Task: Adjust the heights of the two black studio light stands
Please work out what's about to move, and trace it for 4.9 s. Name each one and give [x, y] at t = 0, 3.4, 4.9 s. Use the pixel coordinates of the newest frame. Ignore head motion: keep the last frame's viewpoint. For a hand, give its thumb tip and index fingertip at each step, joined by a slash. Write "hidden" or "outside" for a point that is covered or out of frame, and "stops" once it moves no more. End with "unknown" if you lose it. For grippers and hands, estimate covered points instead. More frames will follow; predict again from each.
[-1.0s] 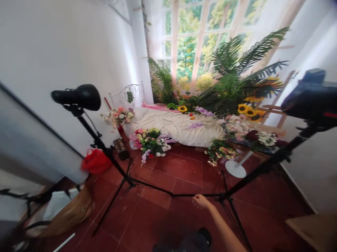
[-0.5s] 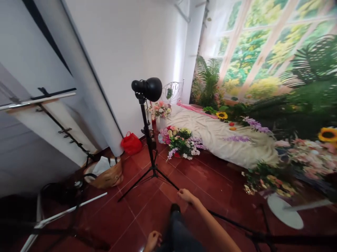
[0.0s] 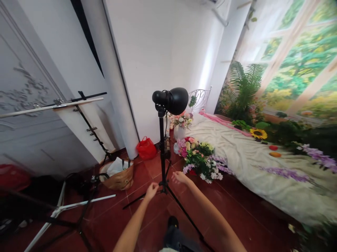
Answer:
black light stand with dome reflector lamp: [163, 146] [162, 134] [159, 129]
left hand: [159, 185]/[157, 185] [166, 148]/[164, 147] [165, 147]/[166, 149]
right hand: [172, 172]/[172, 178] [158, 139]/[160, 133] [167, 147]/[166, 149]

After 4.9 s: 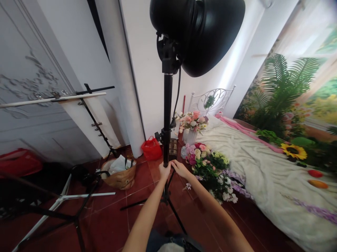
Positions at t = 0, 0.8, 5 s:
black light stand with dome reflector lamp: [166, 134] [167, 135] [174, 170]

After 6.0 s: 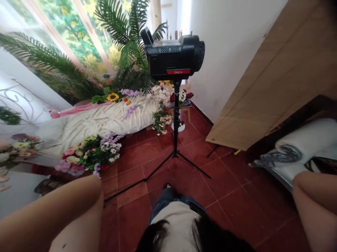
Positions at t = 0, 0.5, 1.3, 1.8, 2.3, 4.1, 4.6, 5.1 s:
black light stand with boxy ZHEYU light: [176, 112] [176, 112] [176, 108] [176, 110] [176, 109] [177, 106] [178, 99] [177, 86]

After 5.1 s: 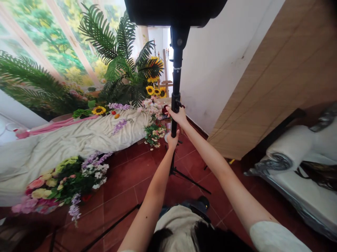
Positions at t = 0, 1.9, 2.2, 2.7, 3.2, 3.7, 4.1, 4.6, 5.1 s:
black light stand with boxy ZHEYU light: [175, 105] [175, 113] stops
right hand: [166, 106]/[168, 112] [182, 141]/[182, 140] [184, 141]/[183, 141] [181, 142]/[182, 145] [181, 141]/[184, 143] stops

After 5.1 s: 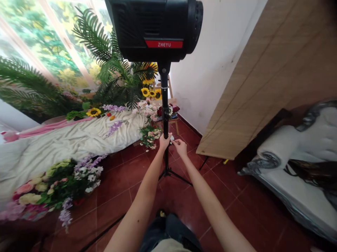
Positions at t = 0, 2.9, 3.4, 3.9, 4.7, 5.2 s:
right hand: [173, 141]/[174, 143] outside outside outside outside outside

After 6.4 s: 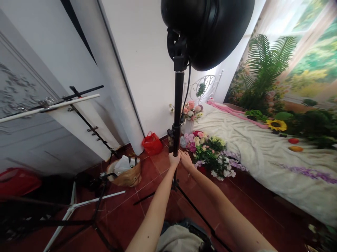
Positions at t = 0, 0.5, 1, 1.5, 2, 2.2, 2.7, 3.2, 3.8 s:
black light stand with dome reflector lamp: [176, 130] [176, 131] [177, 131] [177, 131] [177, 130] [177, 129] [176, 142] [176, 144] [176, 146]
left hand: [179, 152]/[179, 155] [180, 152]/[179, 155] [180, 152]/[179, 156] [180, 152]/[179, 155] [180, 152]/[179, 155] [181, 158]/[179, 156] [179, 162]/[176, 158] stops

